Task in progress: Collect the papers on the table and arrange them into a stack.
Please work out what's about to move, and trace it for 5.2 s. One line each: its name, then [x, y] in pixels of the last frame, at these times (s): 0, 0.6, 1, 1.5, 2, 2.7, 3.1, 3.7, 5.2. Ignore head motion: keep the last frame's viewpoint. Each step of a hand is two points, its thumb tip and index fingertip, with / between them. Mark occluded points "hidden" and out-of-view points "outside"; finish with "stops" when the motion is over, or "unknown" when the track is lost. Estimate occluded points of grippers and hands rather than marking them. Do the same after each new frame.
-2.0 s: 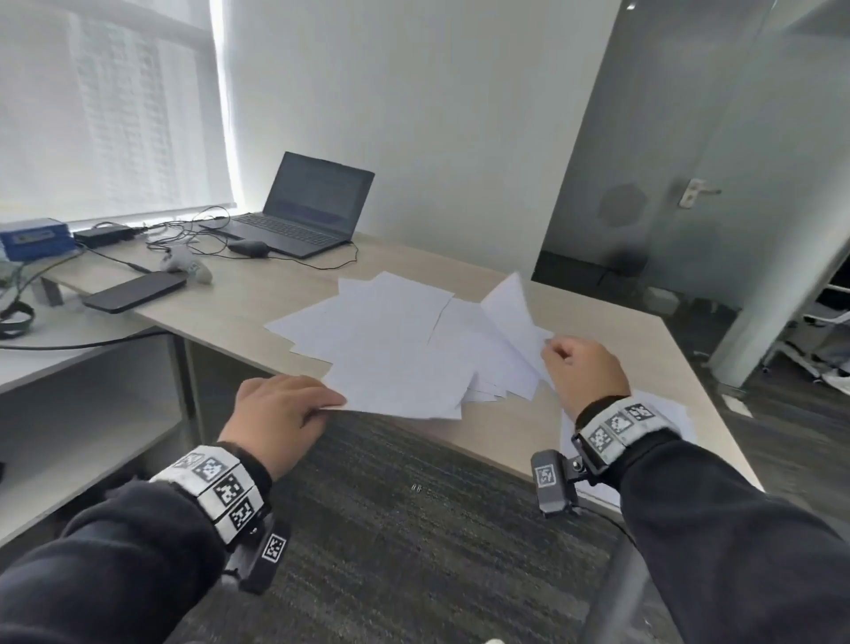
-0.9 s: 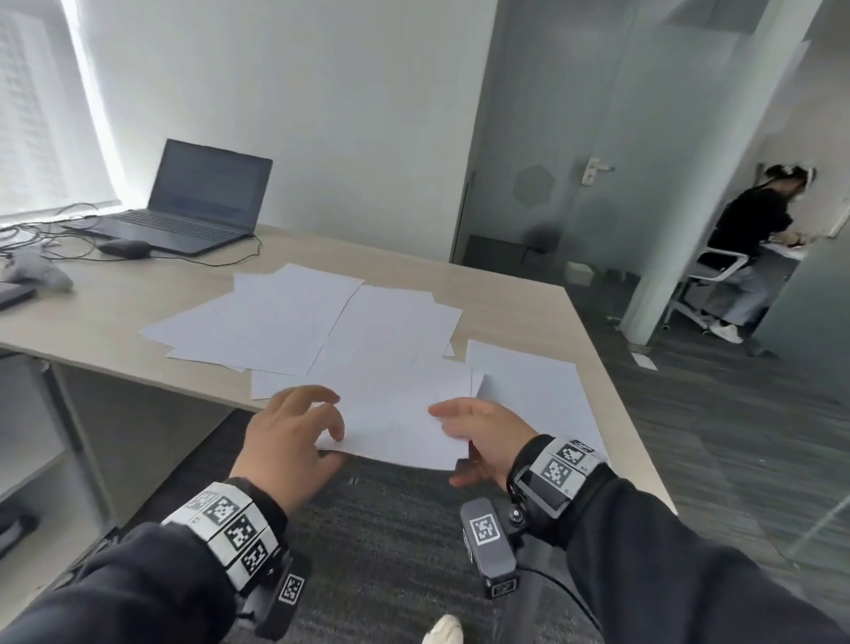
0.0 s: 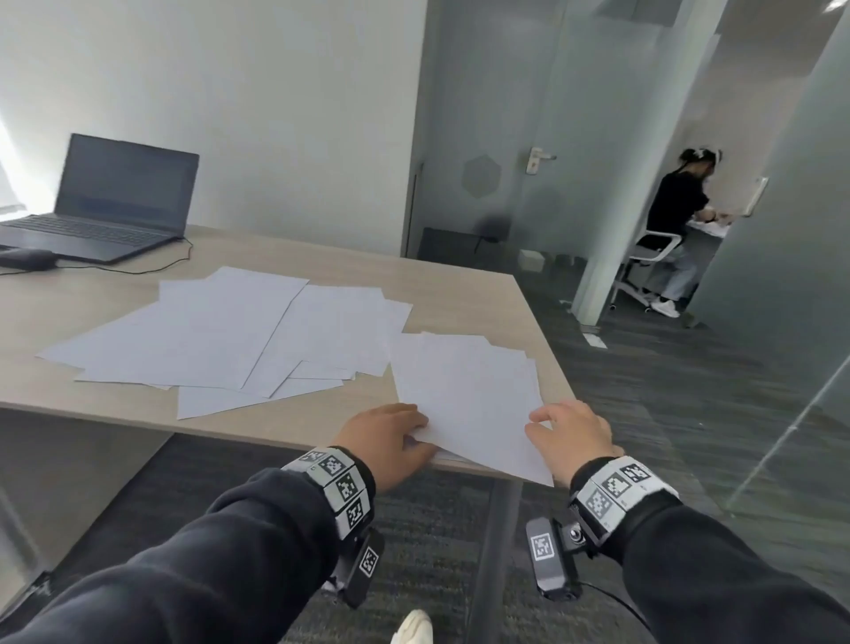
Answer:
bunch of white paper sheets: [332, 332] [332, 332] [332, 332] [332, 332] [299, 352] [267, 356] [285, 374] [281, 367] [312, 415]
left hand: [435, 440]/[428, 415] [261, 403]/[242, 369] [194, 451]/[203, 405] [177, 431]/[174, 389] [155, 398]/[171, 385] [120, 327]/[137, 333] [223, 379]/[232, 389] [212, 404]/[232, 388] [258, 447]/[299, 433]
right hand: [530, 426]/[525, 422] [327, 429]/[324, 413] [253, 421]/[266, 387] [265, 412]/[290, 378] [282, 407]/[302, 380] [280, 405]/[294, 396] [289, 420]/[286, 395] [267, 441]/[286, 414] [333, 437]/[334, 433]

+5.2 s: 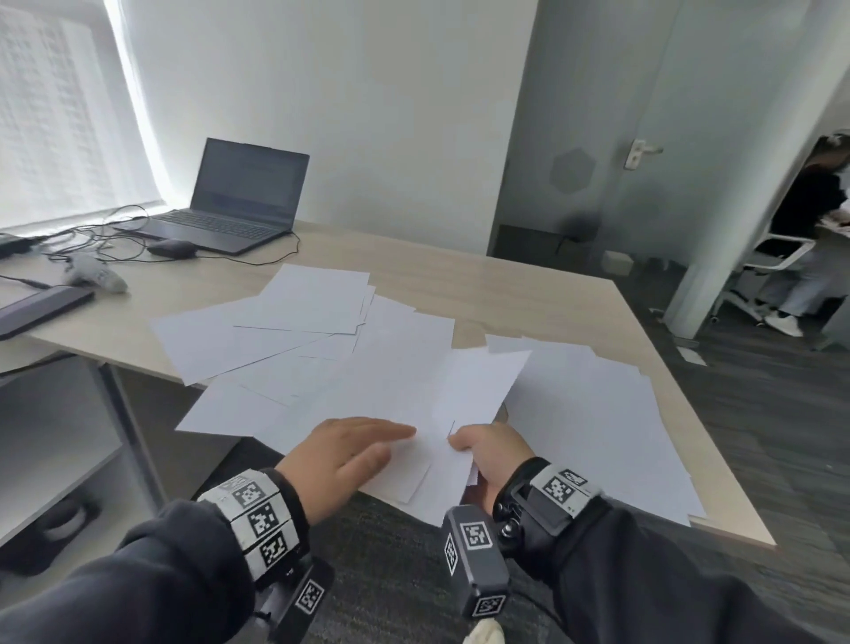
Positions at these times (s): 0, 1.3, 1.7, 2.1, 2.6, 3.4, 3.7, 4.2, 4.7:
bunch of white paper sheets: [432, 418] [634, 319] [617, 351] [613, 396] [592, 422] [578, 413] stops
bunch of white paper sheets: [286, 392] [286, 392] [286, 392] [286, 392] [286, 392] [286, 392] [286, 392] [286, 392] [351, 371]
left hand: [391, 446]/[416, 434] [539, 348]/[549, 321] [531, 371]/[540, 362] [551, 385]/[531, 355] [532, 419]/[509, 394] [495, 414]/[500, 406] [395, 424]/[394, 414] [260, 429]/[273, 388] [321, 404]/[340, 387]
right hand: [447, 441]/[445, 436] [655, 394]/[655, 385] [654, 417]/[638, 410] [682, 432]/[676, 402] [667, 447]/[672, 429] [592, 413]/[583, 398] [463, 423]/[455, 410] [383, 444]/[381, 398] [384, 408]/[383, 416]

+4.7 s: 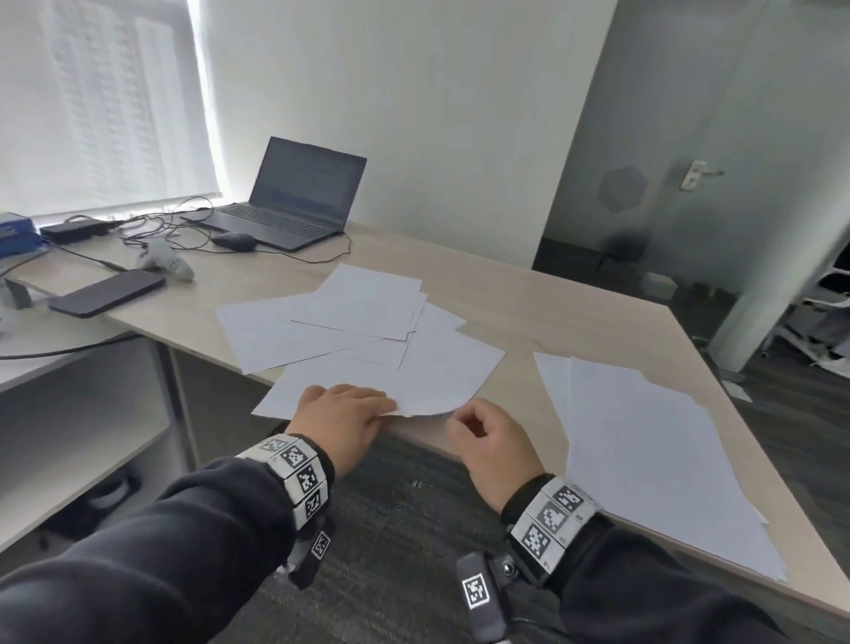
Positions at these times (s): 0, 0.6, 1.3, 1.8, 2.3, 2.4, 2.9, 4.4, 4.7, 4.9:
bunch of white paper sheets: [405, 378] [457, 409] [535, 363] [631, 406] [721, 443] [720, 443] [695, 463] hidden [712, 381] [722, 378]
left hand: [381, 410]/[399, 395] [429, 442]/[448, 434] [435, 413]/[416, 387] [450, 407]/[427, 384] [526, 424]/[501, 408] [547, 410]/[520, 403] [552, 431]/[563, 419] unknown
right hand: [450, 423]/[447, 431] [480, 403]/[466, 416] [583, 400]/[568, 399] [683, 449]/[667, 441] [801, 514]/[793, 497] [808, 522]/[795, 503] [771, 520]/[758, 492] unknown

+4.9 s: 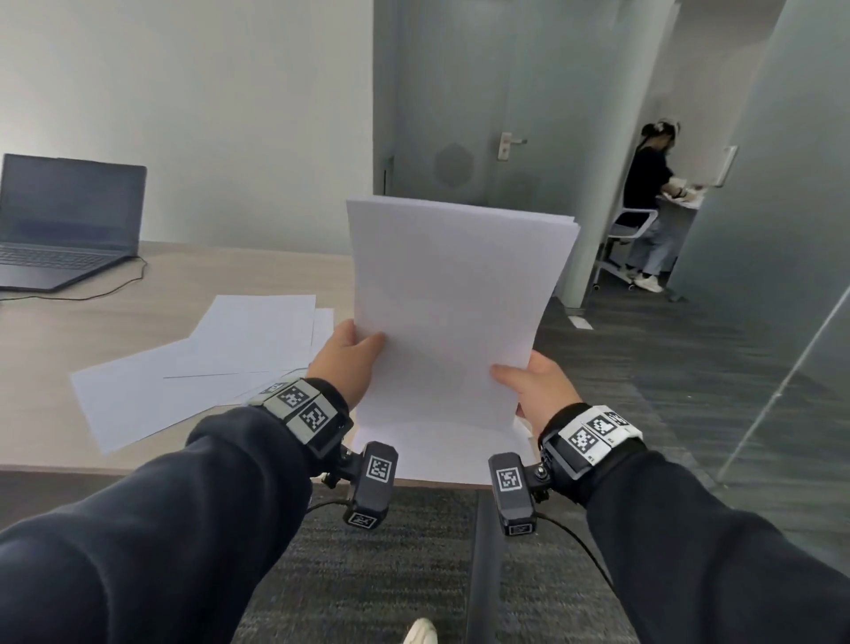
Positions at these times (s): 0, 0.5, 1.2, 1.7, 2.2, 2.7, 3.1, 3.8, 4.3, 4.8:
bunch of white paper sheets: [452, 325] [440, 385] [437, 405] [405, 399] stops
bunch of white paper sheets: [219, 363] [219, 363] [219, 363] [219, 363] [219, 363] [223, 375] [238, 382] [218, 395] [212, 408] [226, 403]
left hand: [386, 327]/[384, 328] [379, 396]/[377, 370] [390, 405]/[381, 395] [296, 417]/[298, 400] [138, 460]/[110, 425] [92, 455]/[107, 460] [172, 457]/[194, 440] [105, 485]/[142, 477] [80, 500]/[113, 493] [91, 508]/[137, 492]
right hand: [490, 365]/[486, 351] [508, 396]/[495, 375] [498, 400]/[499, 394] [415, 388]/[408, 384] [237, 440]/[241, 420] [211, 437]/[229, 406] [199, 466]/[212, 426] [200, 416]/[240, 389] [214, 417]/[255, 382] [210, 437]/[243, 409]

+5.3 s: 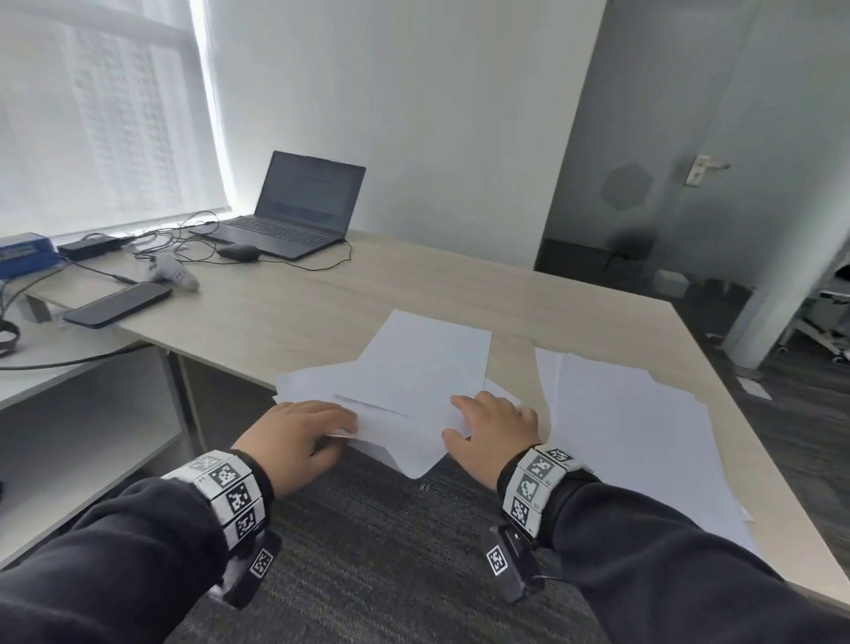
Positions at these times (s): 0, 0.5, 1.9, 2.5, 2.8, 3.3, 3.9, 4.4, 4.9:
stack of white paper: [637, 436] [637, 436] [637, 436] [637, 436] [682, 460] [745, 505] [806, 547] [725, 421] [667, 335]
bunch of white paper sheets: [405, 392] [401, 397] [579, 418] [637, 453] [630, 448] hidden hidden hidden hidden
left hand: [335, 441]/[352, 436] [336, 439]/[345, 444] [562, 450]/[533, 411] [612, 470]/[578, 430] [615, 467]/[582, 429] [648, 508]/[631, 462] [684, 520]/[669, 489] [614, 411]/[598, 409] [568, 348]/[571, 334]
right hand: [448, 425]/[452, 396] [443, 444]/[440, 425] [647, 445]/[644, 431] [746, 492]/[734, 481] [746, 497]/[747, 474] [832, 541]/[829, 562] [841, 576]/[835, 563] [781, 471]/[775, 447] [705, 384]/[705, 380]

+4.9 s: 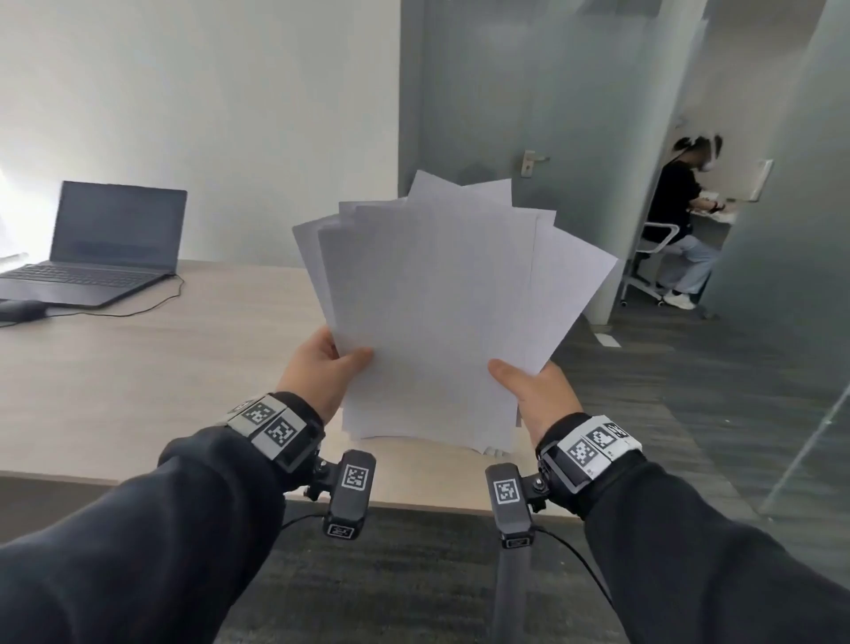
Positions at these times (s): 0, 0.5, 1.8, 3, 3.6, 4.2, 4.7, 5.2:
left hand: [369, 354]/[369, 340] [392, 321]/[372, 281] [398, 261]/[391, 247] [395, 320]/[386, 314] [397, 322]/[376, 302] [399, 336]/[389, 322] stops
right hand: [492, 361]/[492, 357] [487, 314]/[513, 292] [541, 177]/[541, 220] [480, 347]/[483, 338] [476, 351]/[479, 344] [488, 334]/[493, 323] [519, 243]/[525, 195] [522, 250]/[522, 222]

